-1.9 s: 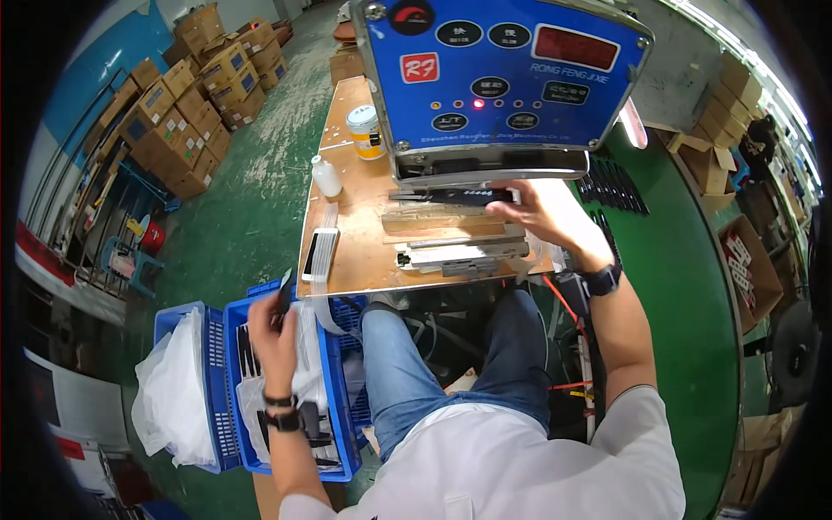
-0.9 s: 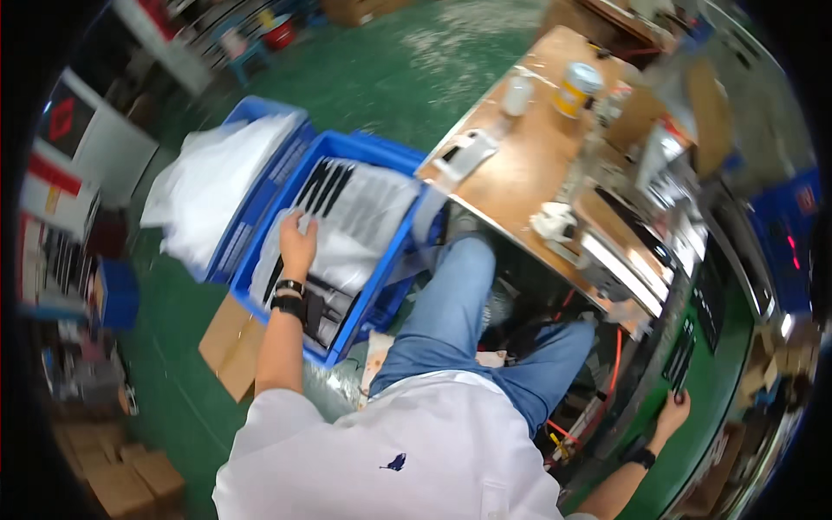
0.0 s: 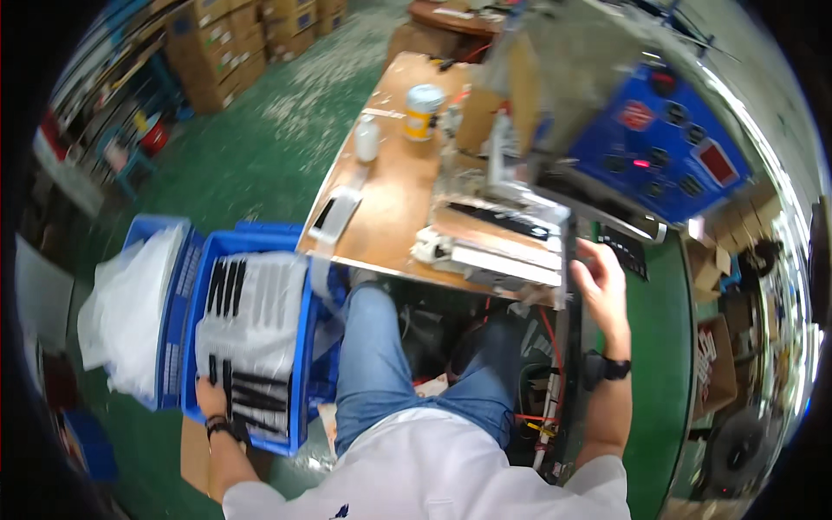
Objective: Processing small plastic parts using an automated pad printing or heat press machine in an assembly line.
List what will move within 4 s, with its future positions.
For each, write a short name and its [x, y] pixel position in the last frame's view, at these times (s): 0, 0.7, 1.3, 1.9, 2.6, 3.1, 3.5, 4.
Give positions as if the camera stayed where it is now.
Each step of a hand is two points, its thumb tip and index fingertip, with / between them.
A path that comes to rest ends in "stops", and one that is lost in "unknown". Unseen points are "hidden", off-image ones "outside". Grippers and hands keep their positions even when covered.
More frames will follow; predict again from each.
long black plastic part: [501, 221] [622, 267] [629, 304] [626, 298] [627, 291] stops
long black plastic part: [213, 374] [296, 320] [478, 211] [496, 218] [496, 218] [496, 218] [509, 217] [646, 308]
long black plastic part: [227, 386] [227, 386] [227, 386] [227, 386] [233, 377] [207, 313] [386, 214] [507, 220]
left hand: [216, 382]/[212, 379] [181, 347]/[172, 349] [450, 223]/[456, 197] [387, 255]/[390, 227] [237, 389]/[228, 386] [215, 321]/[206, 317] [370, 231]/[368, 208] [492, 249]/[502, 220]
right hand: [578, 268]/[582, 246] [621, 286]/[628, 276] [620, 331]/[627, 322] [623, 327]/[632, 313] [641, 318]/[656, 301] [560, 259]/[562, 234] [545, 239]/[550, 219] [645, 335]/[646, 336]

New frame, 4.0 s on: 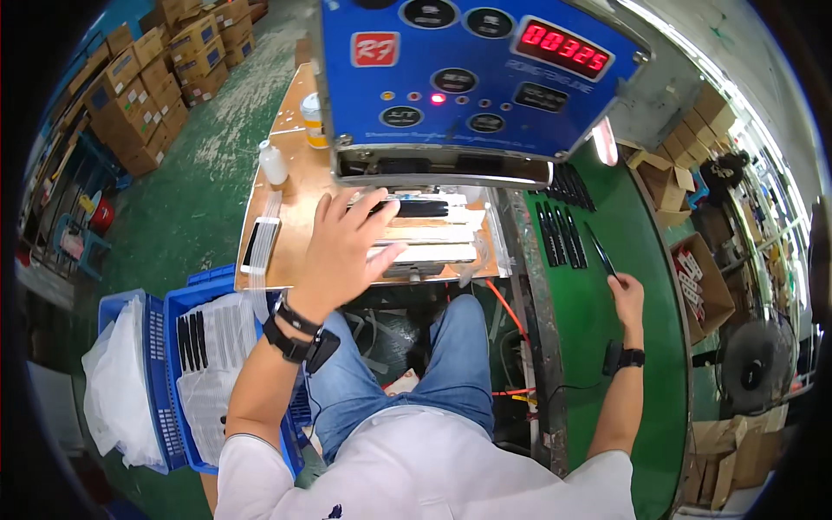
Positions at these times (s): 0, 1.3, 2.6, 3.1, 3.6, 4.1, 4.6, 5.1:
long black plastic part: [601, 251] hidden [584, 232] stops
long black plastic part: [398, 208] [399, 209] [604, 265] [601, 256] [598, 246] [593, 234] stops
long black plastic part: hidden [259, 454] [382, 214] [382, 214] [382, 214] [408, 200] [604, 247] [608, 256]
long black plastic part: [243, 422] [243, 422] [243, 422] [243, 422] [243, 423] [202, 327] [386, 210] [393, 209]
left hand: [389, 242]/[389, 211] [237, 444]/[232, 451] [346, 300]/[328, 263] [231, 433]/[211, 439] [244, 413]/[222, 412] [213, 329]/[195, 310] [409, 225]/[423, 189] [285, 296]/[273, 266]
right hand: [609, 278]/[611, 278] [465, 225]/[461, 199] [610, 285]/[616, 282] [610, 246]/[617, 233] [512, 231]/[508, 206] [448, 216]/[451, 192] [609, 273]/[614, 267] [612, 278]/[618, 281]

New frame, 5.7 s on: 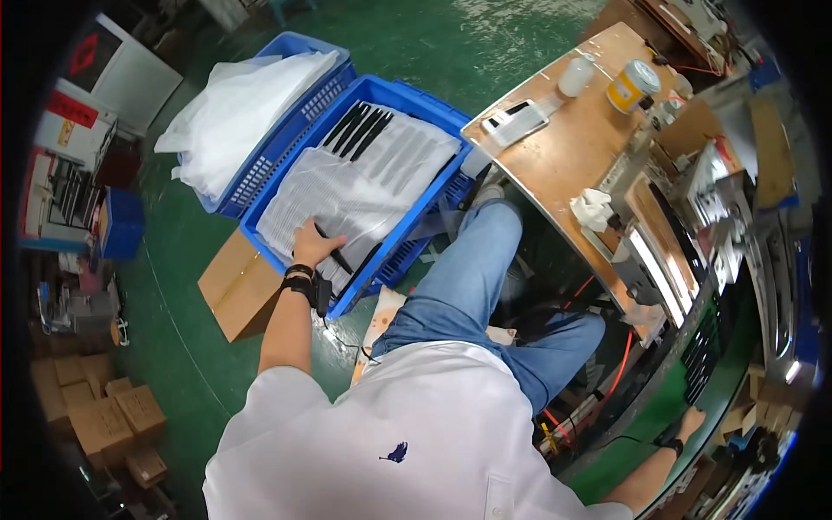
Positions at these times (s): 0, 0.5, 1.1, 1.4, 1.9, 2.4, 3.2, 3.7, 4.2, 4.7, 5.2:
long black plastic part: [677, 231] [677, 231] [705, 267] [709, 391] [697, 376] hidden hidden hidden hidden hidden hidden
long black plastic part: [333, 250] [326, 236] [671, 217] [676, 235] [674, 231] [674, 231] [674, 231] [678, 238] [681, 391] [659, 388] [668, 374]
long black plastic part: hidden hidden hidden hidden hidden [296, 276] [623, 167] [627, 169] [672, 239] stops
left hand: [334, 239]/[309, 222] [330, 220]/[320, 215] [656, 222]/[670, 204] [671, 277]/[687, 253] [305, 218]/[291, 213] [295, 263]/[285, 271] [616, 180]/[630, 145] [632, 186]/[645, 159] [665, 259]/[688, 243] [428, 138]/[427, 121] [326, 131]/[324, 129]
right hand: [695, 401]/[704, 397] [696, 333]/[706, 318] [698, 311]/[708, 304] [691, 403]/[694, 402] [680, 397]/[681, 399] [711, 377]/[723, 373] [683, 281]/[700, 271] [678, 274]/[689, 266] [663, 406]/[665, 409] [646, 399]/[653, 403] [660, 404]/[665, 407]

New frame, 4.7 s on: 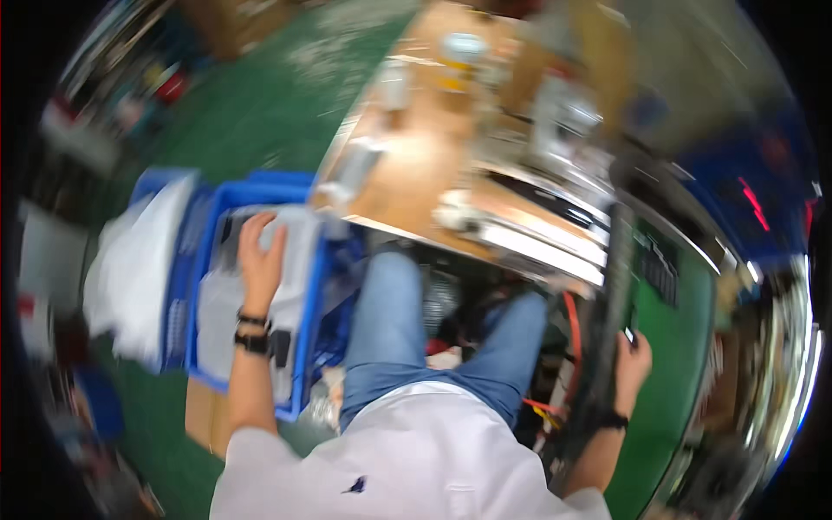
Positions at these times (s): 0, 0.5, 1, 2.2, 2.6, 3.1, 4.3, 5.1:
long black plastic part: [630, 318] [630, 300] hidden [640, 296] stops
long black plastic part: [542, 199] [542, 199] [542, 199] [655, 338] [646, 329] [646, 299] stops
long black plastic part: [219, 243] [219, 241] [219, 239] [547, 193] [532, 191] [532, 191] [648, 294] [646, 307]
long black plastic part: [225, 244] [225, 244] [225, 244] [225, 244] [225, 244] [227, 234] [541, 191] [539, 193]
left hand: [281, 231]/[274, 216] [217, 252]/[215, 250] [219, 253]/[213, 251] [516, 201]/[544, 182] [354, 187]/[353, 161] [225, 241]/[221, 242] [525, 199]/[538, 175] [239, 236]/[231, 234]
right hand: [624, 335]/[634, 333] [639, 334]/[647, 331] [623, 319]/[628, 312] [638, 363]/[644, 361] [630, 351]/[637, 352] [638, 343]/[648, 331] [646, 328]/[654, 320] [644, 344]/[650, 334]

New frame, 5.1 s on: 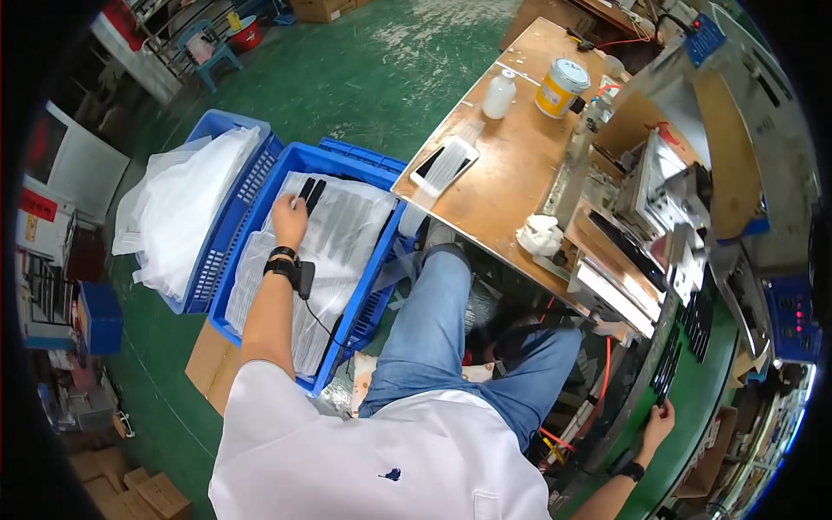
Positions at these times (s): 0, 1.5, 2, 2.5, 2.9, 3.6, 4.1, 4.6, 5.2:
long black plastic part: [668, 374] [687, 372] stops
long black plastic part: [628, 250] [628, 250] [659, 279] [670, 401] [670, 366] hidden hidden [684, 367] [684, 367]
long black plastic part: [300, 198] [603, 227] [619, 235] [641, 257] [641, 257] [641, 257] [656, 254] [693, 396] [683, 371]
long black plastic part: [313, 200] [313, 200] [313, 200] [313, 200] [313, 200] [311, 197] [423, 167] [639, 259] [634, 251]
left hand: [307, 198]/[299, 194] [569, 227]/[581, 202] [586, 230]/[601, 206] [558, 243]/[579, 211] [288, 190]/[277, 185] [303, 206]/[293, 206] [400, 178]/[399, 157] [610, 273]/[636, 249] [319, 284]/[309, 265]
right hand: [656, 408]/[664, 401] [657, 316]/[667, 294] [670, 320]/[682, 303] [659, 416]/[662, 418] [657, 395]/[665, 389] [665, 335]/[676, 318] [658, 293]/[669, 281] [676, 413]/[679, 412] [668, 397]/[675, 392]

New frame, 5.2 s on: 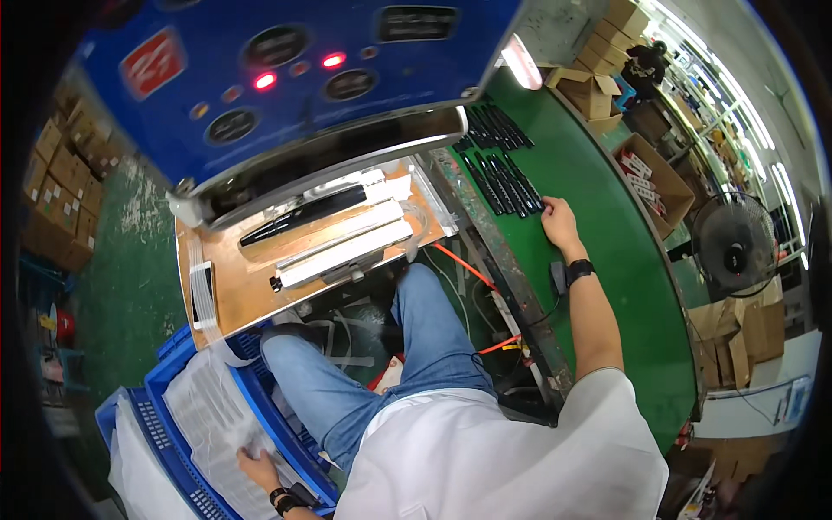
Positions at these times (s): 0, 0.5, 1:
white foam liner sheet: [234, 435] [218, 439] [137, 475]
left hand: [255, 450]/[237, 446] [224, 470]/[224, 470] [152, 509]/[148, 512]
right hand: [545, 209]/[546, 198] [565, 214]/[571, 199] [560, 209]/[569, 196]

